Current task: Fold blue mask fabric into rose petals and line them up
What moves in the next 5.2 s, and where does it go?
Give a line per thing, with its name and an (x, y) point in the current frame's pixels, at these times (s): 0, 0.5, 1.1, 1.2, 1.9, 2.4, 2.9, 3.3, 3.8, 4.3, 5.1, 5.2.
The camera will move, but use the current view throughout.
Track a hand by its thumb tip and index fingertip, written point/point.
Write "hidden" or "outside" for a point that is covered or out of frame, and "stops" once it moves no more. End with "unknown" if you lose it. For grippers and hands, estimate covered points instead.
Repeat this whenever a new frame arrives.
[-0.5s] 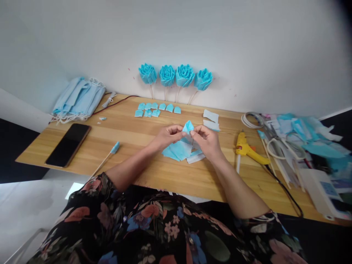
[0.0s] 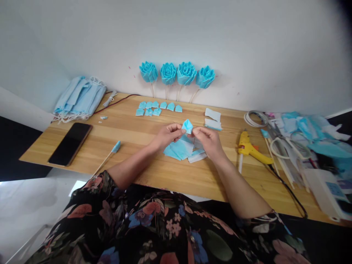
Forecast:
folded blue fabric petal: (188, 126) (190, 133) (191, 136) (191, 136) (190, 129) (191, 129) (187, 127) (187, 129) (189, 138) (190, 133) (190, 130) (189, 130)
left hand: (187, 130)/(181, 134) (192, 137)/(184, 139) (192, 137)/(185, 141) (192, 137)/(186, 141) (188, 131)/(184, 136) (189, 130)/(184, 135) (189, 132)/(182, 135) (187, 133)/(181, 136) (191, 140)/(185, 142) (192, 138)/(185, 140) (190, 134)/(189, 132) (190, 134)/(187, 133)
right hand: (193, 130)/(189, 136) (192, 130)/(190, 124) (190, 131)/(189, 123) (191, 130)/(189, 124) (199, 124)/(194, 125) (194, 127)/(194, 129) (189, 130)/(191, 136) (190, 130)/(190, 138) (189, 131)/(190, 135) (206, 120)/(192, 126) (194, 127)/(194, 118) (193, 127)/(193, 119)

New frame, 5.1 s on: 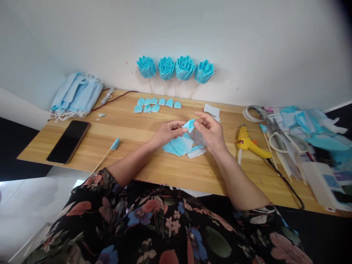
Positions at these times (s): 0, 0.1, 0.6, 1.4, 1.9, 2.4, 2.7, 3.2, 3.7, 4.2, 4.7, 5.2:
folded blue fabric petal: (189, 125) (188, 125) (187, 124) (188, 125) (187, 127) (191, 127) (190, 128) (190, 135) (187, 125) (188, 123) (185, 123) (185, 124)
left hand: (190, 130)/(188, 127) (189, 130)/(186, 129) (189, 128)/(184, 129) (185, 126)/(181, 128) (184, 126)/(180, 129) (189, 130)/(186, 132) (188, 131)/(183, 134) (190, 138)/(182, 139) (187, 128)/(181, 131) (188, 129)/(184, 132) (187, 128)/(179, 132) (188, 128)/(179, 132)
right hand: (193, 123)/(194, 114) (192, 123)/(192, 115) (186, 129)/(185, 116) (186, 131)/(185, 116) (193, 122)/(191, 115) (195, 121)/(195, 115) (198, 118)/(192, 117) (188, 126)/(193, 134) (207, 115)/(188, 125) (189, 125)/(191, 132) (187, 126)/(187, 131) (186, 128)/(187, 133)

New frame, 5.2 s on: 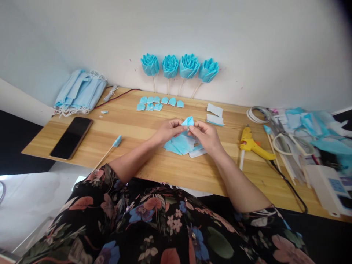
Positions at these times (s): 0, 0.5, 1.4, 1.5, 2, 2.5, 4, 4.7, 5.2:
folded blue fabric petal: (188, 122) (189, 124) (193, 132) (192, 131) (190, 123) (192, 121) (195, 125) (222, 107) (202, 104)
left hand: (191, 127)/(182, 131) (190, 129)/(182, 132) (194, 138)/(187, 138) (194, 137)/(186, 138) (191, 128)/(182, 133) (190, 129)/(190, 129) (191, 129)/(186, 131) (181, 116)/(178, 125) (187, 123)/(182, 133)
right hand: (189, 127)/(189, 132) (190, 125)/(191, 131) (195, 122)/(193, 118) (200, 118)/(197, 116) (193, 124)/(194, 127) (196, 121)/(197, 126) (199, 119)/(199, 124) (230, 104)/(228, 110) (206, 99)/(208, 104)

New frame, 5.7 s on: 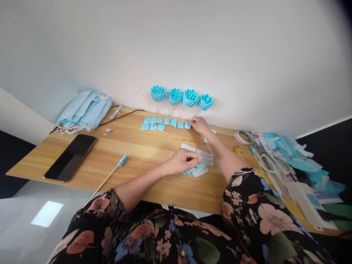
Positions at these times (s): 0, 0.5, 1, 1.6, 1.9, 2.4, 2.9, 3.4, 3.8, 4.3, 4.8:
blue and white mask fabric piece: (206, 140) (206, 140) (206, 140) (206, 140) (210, 141) (210, 143) (196, 146) (195, 145) (194, 144) (195, 145) (188, 153)
left hand: (206, 162)/(190, 166) (213, 191)/(208, 195) (206, 204)/(215, 215) (206, 181)/(207, 185) (206, 180)/(207, 185) (197, 147)/(196, 144) (190, 142)/(185, 147) (190, 143)/(188, 144) (189, 141)/(187, 143) (159, 119)/(149, 107) (146, 114)/(146, 105)
right hand: (190, 122)/(188, 125) (213, 126)/(206, 124) (210, 149)/(206, 145) (216, 138)/(212, 135) (209, 144)/(207, 139) (215, 138)/(213, 140) (203, 139)/(195, 139) (196, 144)/(197, 136) (197, 143)/(198, 135) (199, 142)/(198, 136) (190, 152)/(185, 147)

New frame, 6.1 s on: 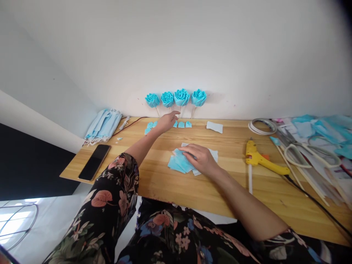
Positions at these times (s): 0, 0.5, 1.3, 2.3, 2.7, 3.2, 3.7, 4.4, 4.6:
left hand: (174, 120)/(179, 113) (187, 126)/(195, 118) (147, 135)/(153, 130) (155, 138)/(157, 140) (154, 138)/(157, 135) (157, 136)/(159, 132) stops

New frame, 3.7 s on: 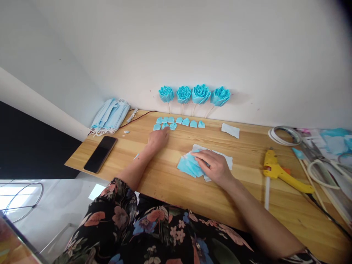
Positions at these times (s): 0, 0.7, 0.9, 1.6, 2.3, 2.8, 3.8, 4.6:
blue and white mask fabric piece: (191, 159) (191, 159) (191, 158) (191, 158) (192, 158) (192, 157) (198, 152) (204, 150)
left hand: (167, 134)/(168, 128) (165, 132)/(168, 126) (166, 132)/(169, 127) (165, 132)/(167, 128) (154, 127)/(157, 126) (151, 129)/(154, 129) (187, 134)/(189, 137) (201, 152)/(202, 150)
right hand: (197, 158)/(190, 155) (197, 157)/(190, 154) (197, 157)/(190, 154) (198, 156)/(192, 153) (198, 156)/(191, 153) (198, 155)/(191, 152) (205, 150)/(201, 140) (209, 146)/(208, 136)

